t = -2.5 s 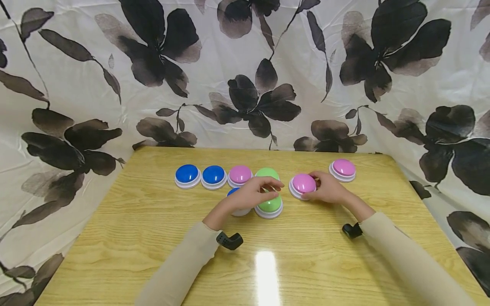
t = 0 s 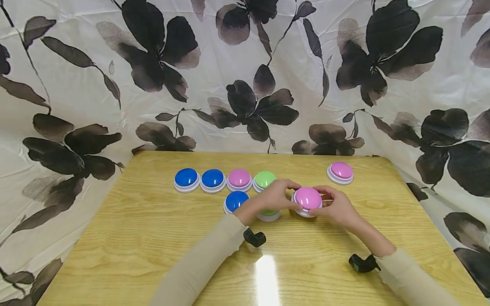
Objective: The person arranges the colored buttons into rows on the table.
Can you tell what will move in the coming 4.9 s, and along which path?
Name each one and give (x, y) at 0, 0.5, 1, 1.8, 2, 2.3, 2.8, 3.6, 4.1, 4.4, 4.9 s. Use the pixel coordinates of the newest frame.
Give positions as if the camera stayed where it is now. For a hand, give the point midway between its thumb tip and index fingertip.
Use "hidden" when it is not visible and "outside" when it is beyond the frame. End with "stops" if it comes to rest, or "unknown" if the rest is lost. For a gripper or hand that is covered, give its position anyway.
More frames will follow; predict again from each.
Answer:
pink button with white base: (308, 201) (290, 189) (261, 187) (223, 190) (215, 192) (205, 194) (198, 199) (204, 201) stops
left hand: (295, 198) (278, 187) (249, 185) (212, 188) (203, 191) (196, 195) (188, 199) (195, 201) stops
right hand: (302, 200) (285, 189) (256, 185) (219, 189) (211, 192) (202, 193) (194, 197) (201, 198) stops

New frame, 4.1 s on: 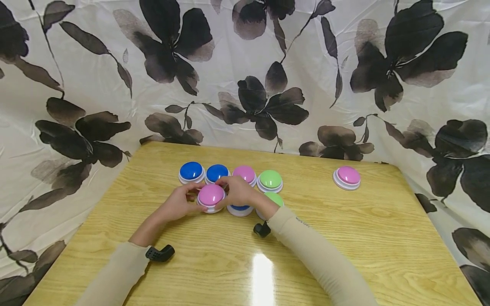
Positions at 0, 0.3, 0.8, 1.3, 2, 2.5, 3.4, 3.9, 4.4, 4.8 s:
left hand: (201, 196) (202, 196) (202, 197) (201, 197) (202, 197) (201, 196) (203, 192) (230, 195) (251, 197) (256, 198)
right hand: (207, 194) (208, 194) (208, 196) (207, 196) (207, 195) (217, 183) (311, 161) (335, 165) (337, 171) (339, 175)

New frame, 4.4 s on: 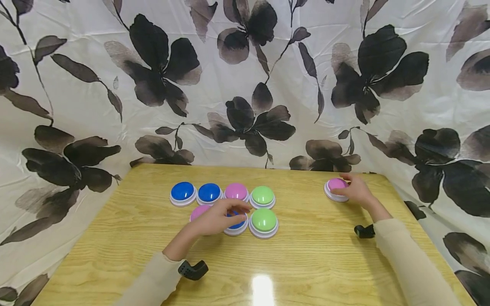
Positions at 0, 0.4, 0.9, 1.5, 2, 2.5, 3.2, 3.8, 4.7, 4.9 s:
pink button with white base: (338, 188) (338, 188) (337, 189) (332, 197) (327, 205) (320, 212) (314, 220) stops
left hand: (242, 212) (248, 213) (254, 214) (262, 218) (277, 223) (288, 223) (298, 216) (304, 216) stops
right hand: (327, 182) (330, 186) (329, 189) (324, 196) (319, 204) (312, 211) (307, 219) stops

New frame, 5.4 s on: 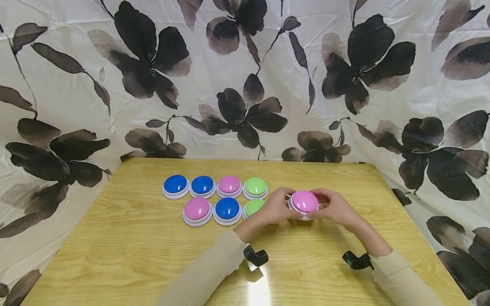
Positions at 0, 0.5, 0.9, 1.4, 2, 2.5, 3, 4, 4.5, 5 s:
pink button with white base: (304, 203) (286, 198) (258, 197) (227, 197) (191, 200) (172, 200) (162, 201) (166, 206) stops
left hand: (292, 203) (275, 197) (248, 195) (216, 196) (181, 200) (163, 200) (154, 201) (158, 205) stops
right hand: (299, 203) (282, 197) (254, 196) (224, 196) (191, 199) (172, 200) (162, 199) (166, 202) stops

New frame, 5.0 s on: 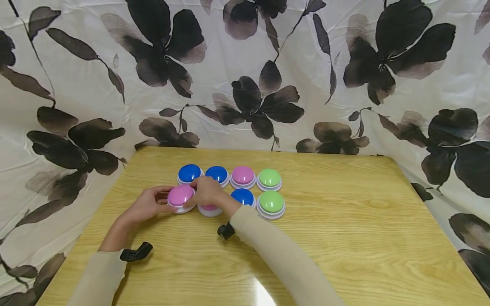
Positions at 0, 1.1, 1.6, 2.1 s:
right hand: (179, 195) (181, 195) (180, 197) (199, 193)

